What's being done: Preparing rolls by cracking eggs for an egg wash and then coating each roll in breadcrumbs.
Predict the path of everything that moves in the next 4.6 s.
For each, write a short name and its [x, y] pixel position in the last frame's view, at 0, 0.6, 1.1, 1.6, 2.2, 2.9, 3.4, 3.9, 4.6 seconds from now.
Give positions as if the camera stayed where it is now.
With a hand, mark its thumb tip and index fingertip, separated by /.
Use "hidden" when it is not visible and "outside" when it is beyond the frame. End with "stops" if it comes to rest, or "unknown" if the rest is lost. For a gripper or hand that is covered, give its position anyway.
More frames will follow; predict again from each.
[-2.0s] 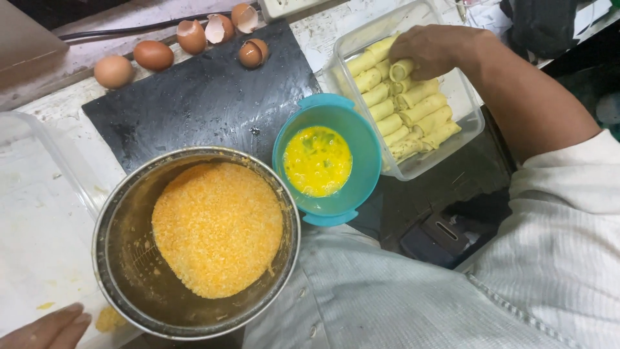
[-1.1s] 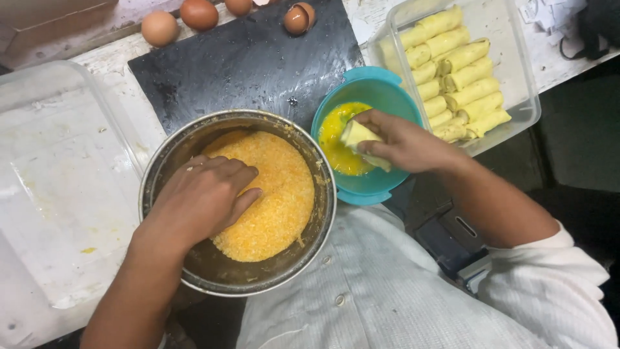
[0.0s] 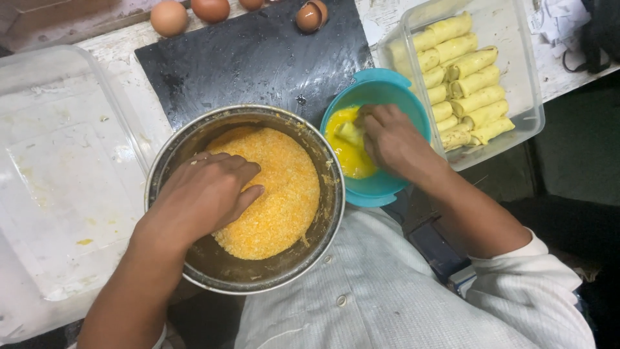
yellow crepe roll: [351, 134] [356, 150] [385, 143] [369, 135] [418, 120] [421, 122] [420, 119] [269, 199] hidden
left hand: [260, 188]/[248, 178] [260, 187]/[248, 176] [258, 186]/[253, 173] [257, 185]/[254, 171] [251, 187]/[248, 172] [250, 186]/[248, 171] [254, 185]/[236, 182] [243, 167]/[258, 143] [260, 234]/[289, 189]
right hand: [365, 137]/[359, 121] [360, 157]/[367, 155] [390, 161]/[368, 145] [365, 143]/[357, 123] [433, 122]/[427, 96] [430, 131]/[431, 99] [429, 128]/[431, 102] [308, 216]/[298, 216] [410, 159]/[410, 156]

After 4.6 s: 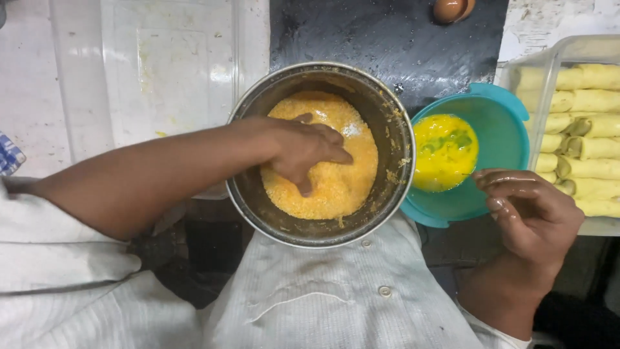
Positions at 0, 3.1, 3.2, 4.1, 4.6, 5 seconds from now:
yellow crepe roll: hidden [220, 160] [215, 156] [199, 155] stops
yellow crepe roll: [596, 126] hidden outside [440, 147] [438, 147] [440, 142]
left hand: [308, 197]/[351, 170] [215, 161]/[222, 152] [213, 154]/[217, 143] [325, 163]/[319, 149] [321, 164]/[319, 152] [319, 169]/[319, 154]

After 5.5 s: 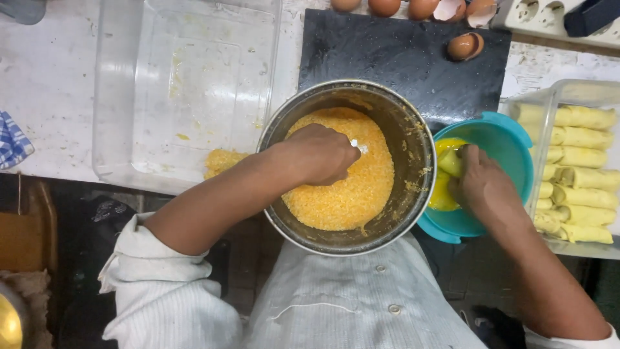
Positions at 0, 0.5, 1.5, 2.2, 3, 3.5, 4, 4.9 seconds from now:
yellow crepe roll: [450, 163] [447, 177] [452, 181] [451, 187] [501, 189] [473, 200] [348, 205] [365, 205]
left hand: [343, 171]/[336, 165] [339, 172]/[336, 159] [336, 171]/[339, 155] [336, 170]/[336, 154] [339, 165]/[331, 155] [315, 151]/[331, 138] [399, 162]/[388, 157] [329, 227]/[343, 153]
right hand: [455, 181]/[465, 164] [449, 178]/[445, 166] [441, 194]/[437, 169] [451, 194]/[441, 172] [522, 207]/[511, 177] [494, 216]/[486, 185] [434, 253]/[420, 236] [490, 205]/[489, 191]

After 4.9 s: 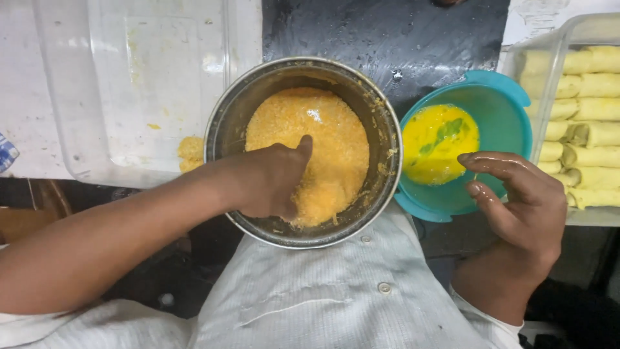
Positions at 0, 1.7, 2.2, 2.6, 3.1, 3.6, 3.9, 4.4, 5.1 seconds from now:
yellow crepe roll: [318, 199] [296, 154] [176, 126] [201, 132] [192, 121] stops
yellow crepe roll: [595, 135] [595, 135] [534, 128] [494, 124] [450, 119] [435, 130] [424, 139] [442, 122] [433, 121]
left hand: [295, 217]/[311, 134] [284, 177]/[294, 144] [179, 140]/[181, 117] [197, 133]/[189, 139] [189, 130]/[200, 99] [308, 173]/[328, 151] [311, 156]/[324, 136] [309, 153]/[318, 131] [305, 151]/[315, 128]

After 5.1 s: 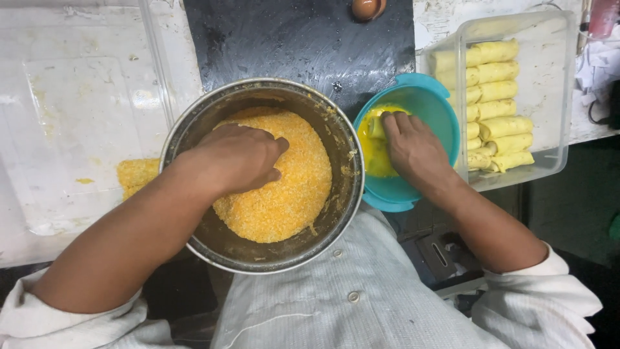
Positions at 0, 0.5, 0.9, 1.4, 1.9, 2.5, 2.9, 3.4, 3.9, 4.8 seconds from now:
yellow crepe roll: [378, 127] [379, 158] [429, 155] [390, 134] [385, 157] [446, 156] [408, 173] [278, 202] hidden hidden
left hand: [272, 179]/[275, 154] [270, 176]/[273, 148] [269, 175]/[269, 149] [267, 176]/[268, 144] [269, 173]/[270, 143] [268, 175]/[262, 155] [240, 160]/[273, 124] [320, 149]/[316, 145] [253, 188]/[276, 168] [325, 196]/[310, 158]
right hand: [391, 139]/[387, 124] [381, 160]/[376, 150] [427, 182]/[412, 162] [379, 147]/[380, 120] [391, 164]/[374, 147] [471, 164]/[458, 140] [429, 180]/[418, 154] [348, 222]/[333, 207] [440, 176]/[437, 160] [553, 131]/[564, 115]

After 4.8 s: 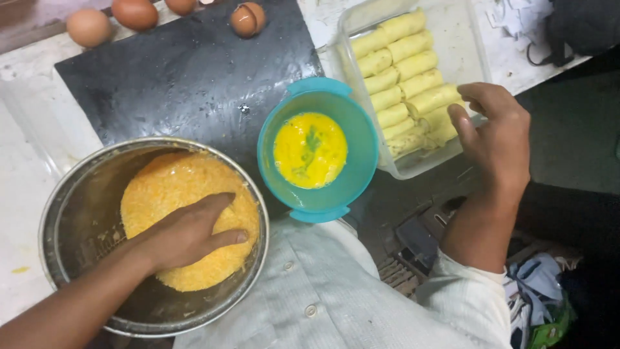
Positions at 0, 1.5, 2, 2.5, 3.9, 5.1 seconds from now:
yellow crepe roll: hidden [152, 237] outside [65, 233] [24, 237] [24, 237]
yellow crepe roll: [433, 100] [433, 100] [426, 98] [420, 96] [317, 150] [316, 124]
left hand: [245, 234]/[232, 194] [151, 259]/[159, 215] [23, 270]/outside [51, 242]/[65, 227] [189, 222]/[183, 202] [181, 222]/[179, 193]

